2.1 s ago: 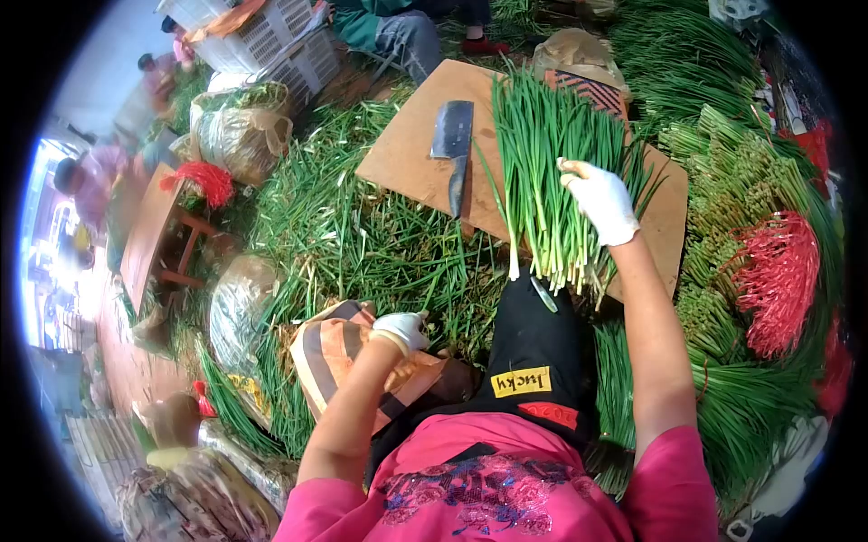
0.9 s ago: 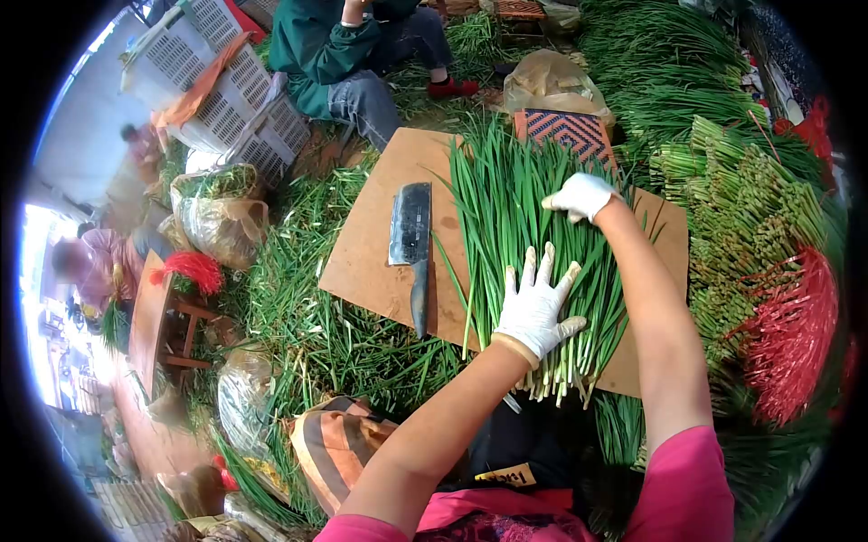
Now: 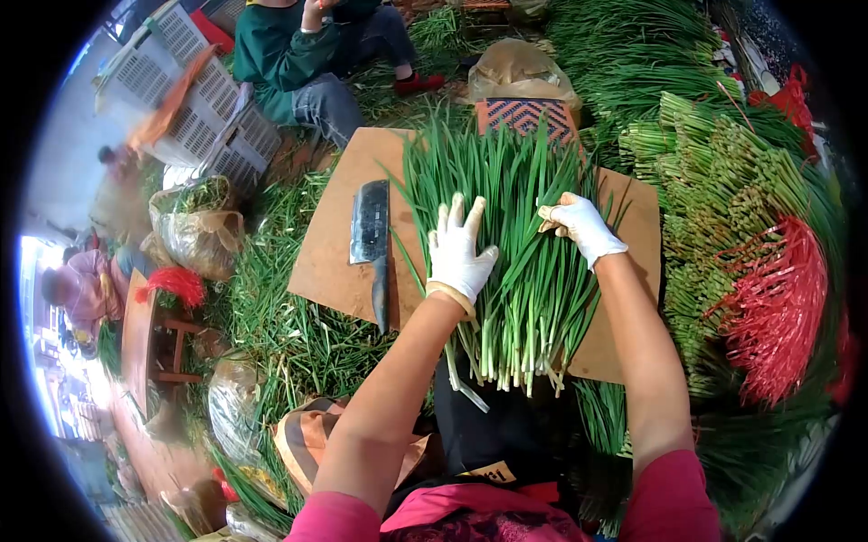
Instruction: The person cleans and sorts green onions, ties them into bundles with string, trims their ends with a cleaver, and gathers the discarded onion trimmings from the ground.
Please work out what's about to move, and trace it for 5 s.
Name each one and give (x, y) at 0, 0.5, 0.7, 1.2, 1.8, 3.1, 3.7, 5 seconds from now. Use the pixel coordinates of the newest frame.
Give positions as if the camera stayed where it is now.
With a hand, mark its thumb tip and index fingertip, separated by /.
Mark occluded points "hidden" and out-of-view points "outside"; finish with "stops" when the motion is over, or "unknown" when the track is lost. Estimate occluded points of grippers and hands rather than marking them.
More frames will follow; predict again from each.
left hand: (488, 247)/(479, 200) (540, 173)/(533, 157) (535, 170)/(536, 164) (502, 167)/(494, 157) (489, 281)/(504, 259) (543, 281)/(548, 265) (543, 302)/(548, 265) (535, 296)/(545, 264)
right hand: (540, 208)/(547, 211) (533, 210)/(531, 201) (534, 209)/(529, 200) (578, 209)/(579, 221) (524, 320)/(508, 295) (534, 340)/(541, 321) (535, 335)/(539, 332) (496, 452)/(503, 451)

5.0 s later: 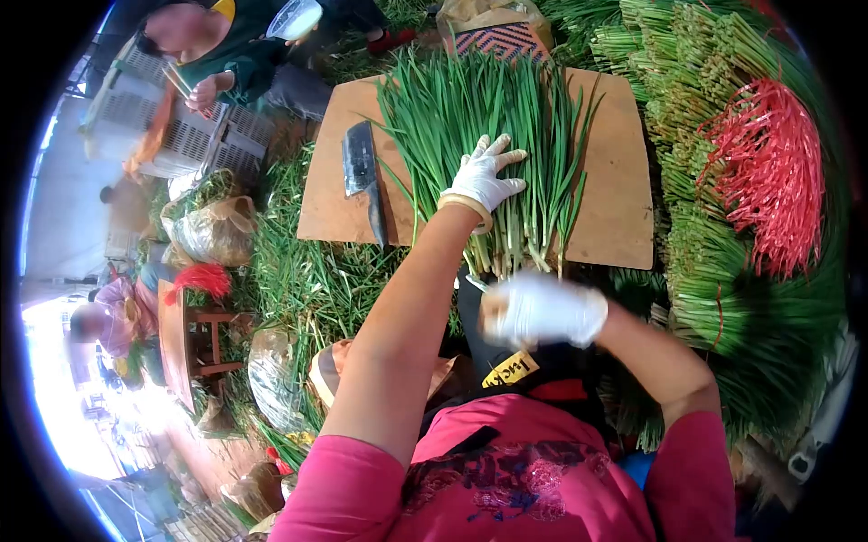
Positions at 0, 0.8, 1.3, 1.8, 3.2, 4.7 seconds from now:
long wilted onion leaf: hidden (509, 317) (466, 343) (466, 343) (466, 343) hidden
left hand: (519, 187)/(522, 155) (527, 201)/(544, 186) (501, 193)/(539, 172) (499, 194)/(539, 174) (522, 202)/(506, 164) (548, 223)/(577, 209)
right hand: (492, 330)/(501, 331) (523, 385)/(538, 377) (544, 246)/(542, 215) (548, 236)/(553, 240) (513, 232)/(515, 241) (562, 258)/(564, 253)

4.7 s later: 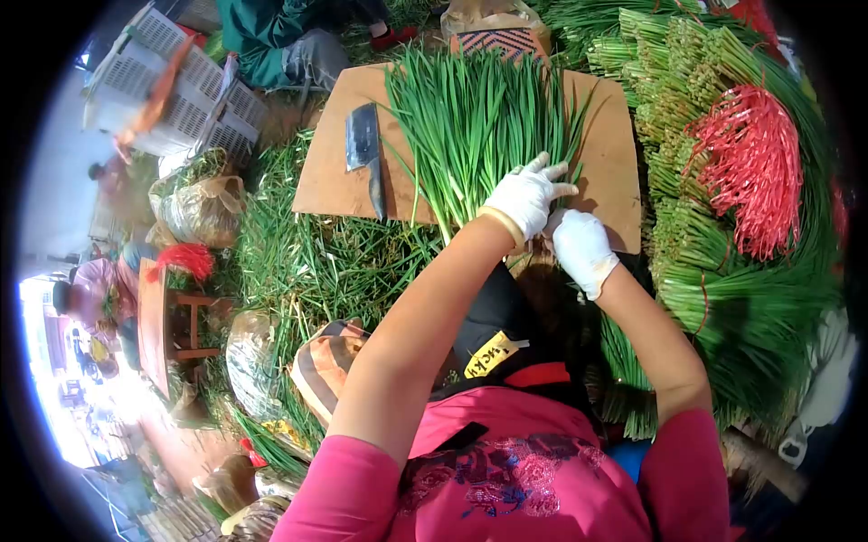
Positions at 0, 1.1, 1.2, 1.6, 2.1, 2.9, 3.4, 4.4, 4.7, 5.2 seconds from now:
bunch of cleaned green onions: (488, 146) (490, 142) (487, 151) (501, 146) (520, 92) (506, 136) stops
left hand: (544, 201)/(572, 189) (490, 126)/(453, 133) (497, 134)/(461, 139) (497, 142)/(491, 127) (528, 135)/(511, 78) (459, 130)/(448, 116) (486, 178)/(477, 190) (500, 202)/(483, 212) (483, 163)/(467, 170) (473, 154)/(474, 160)
right hand: (556, 237)/(558, 232) (502, 130)/(534, 126) (494, 141)/(518, 141) (504, 144)/(504, 132) (522, 116)/(527, 78) (589, 118)/(593, 110) (496, 144)/(489, 138) (496, 174)/(491, 170) (506, 169)/(494, 141) (503, 169)/(495, 162)

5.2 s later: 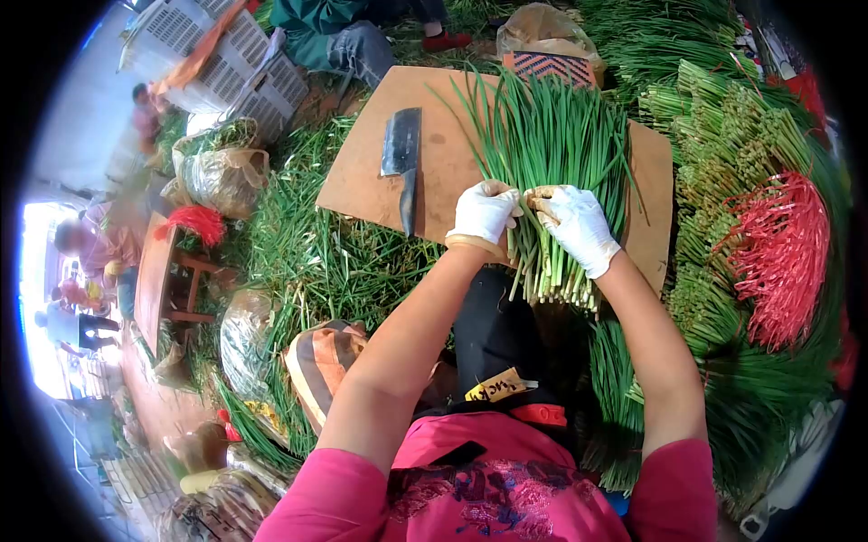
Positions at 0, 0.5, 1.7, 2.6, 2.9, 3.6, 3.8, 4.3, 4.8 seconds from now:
large bunch of untrimmed green onions: (248, 427) (248, 427) (248, 427) (248, 427) (248, 427) (257, 432) (265, 434) stops
left hand: (516, 190)/(515, 196) (506, 286)/(496, 273) (294, 449)/(279, 443) (243, 415)/(222, 422) (246, 414)/(226, 422) (278, 438)/(278, 448) (294, 442)/(291, 450) (304, 439)/(312, 447) (305, 437)/(316, 441)
right hand: (543, 213)/(536, 204) (536, 215)/(531, 207) (429, 261)/(387, 250) (500, 311)/(489, 293) (557, 346)/(555, 324) (503, 369)/(514, 351) (496, 397)/(510, 390) (658, 368)/(659, 365) (626, 350)/(629, 351)

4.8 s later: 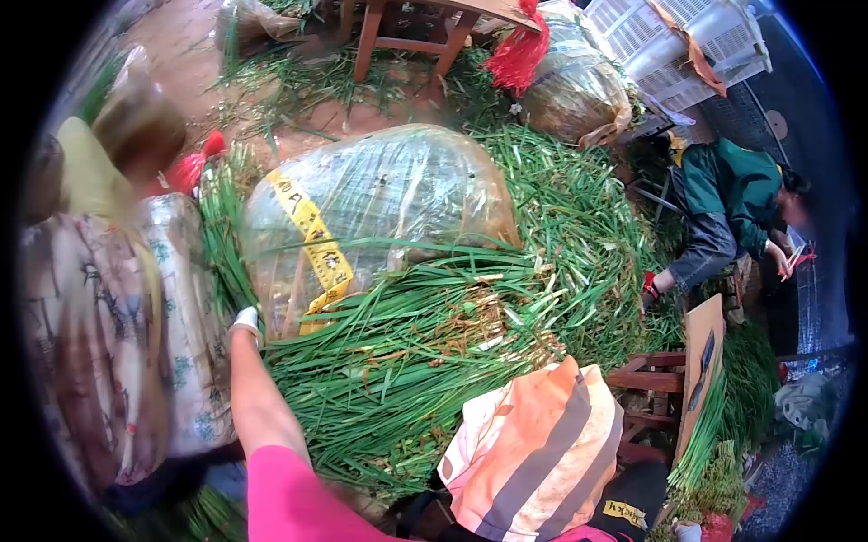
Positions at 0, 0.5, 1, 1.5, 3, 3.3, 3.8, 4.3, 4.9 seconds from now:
large bunch of untrimmed green onions: (226, 237) (223, 232) (372, 80) (431, 364) (382, 306) stops
a few green onion stalks: hidden hidden hidden hidden (513, 234) (722, 425) (693, 480) (720, 511) (743, 538)
left hand: (259, 304)/(257, 316) (216, 229)/(220, 231) outside (384, 465)/(368, 448) (534, 210)/(521, 155) (706, 452)/(704, 422) (665, 496)/(661, 481) (610, 509)/(635, 475) (718, 541)/(722, 532)
right hand: (675, 532)/(671, 534) (678, 504)/(675, 509) (691, 463)/(688, 454) (679, 439)/(675, 432) (700, 429)/(698, 419) (742, 428)/(737, 395) (728, 462)/(728, 449) (795, 470)/(795, 457) unknown

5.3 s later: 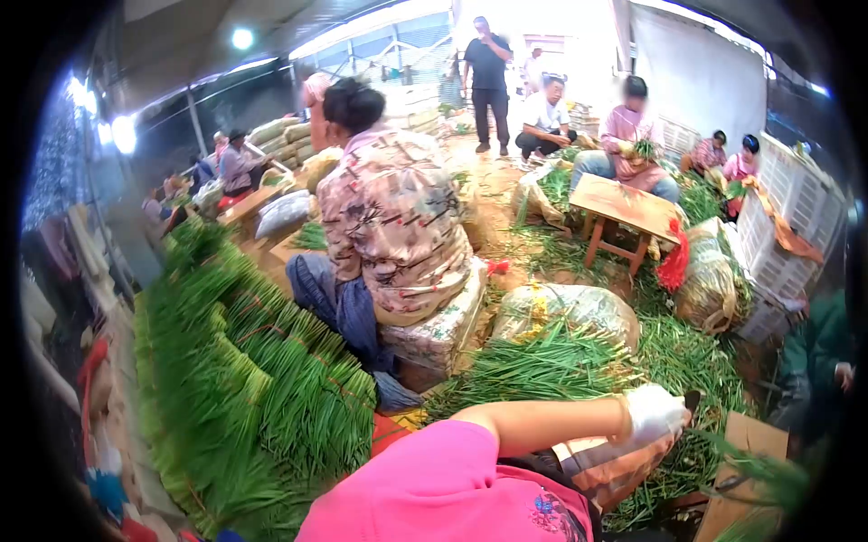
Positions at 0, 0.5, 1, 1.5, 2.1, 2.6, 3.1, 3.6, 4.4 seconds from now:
handful of untrimmed green onions: hidden hidden hidden hidden (582, 367) (602, 393) (628, 394) (625, 423) (605, 434)
left hand: (669, 427)/(668, 420) (528, 333)/(527, 332) (537, 375)/(543, 362) (571, 417)/(586, 379) (569, 377)/(573, 364) (606, 404)/(607, 382) (617, 419)/(626, 372) (593, 439)/(602, 440) (577, 448)/(586, 433)

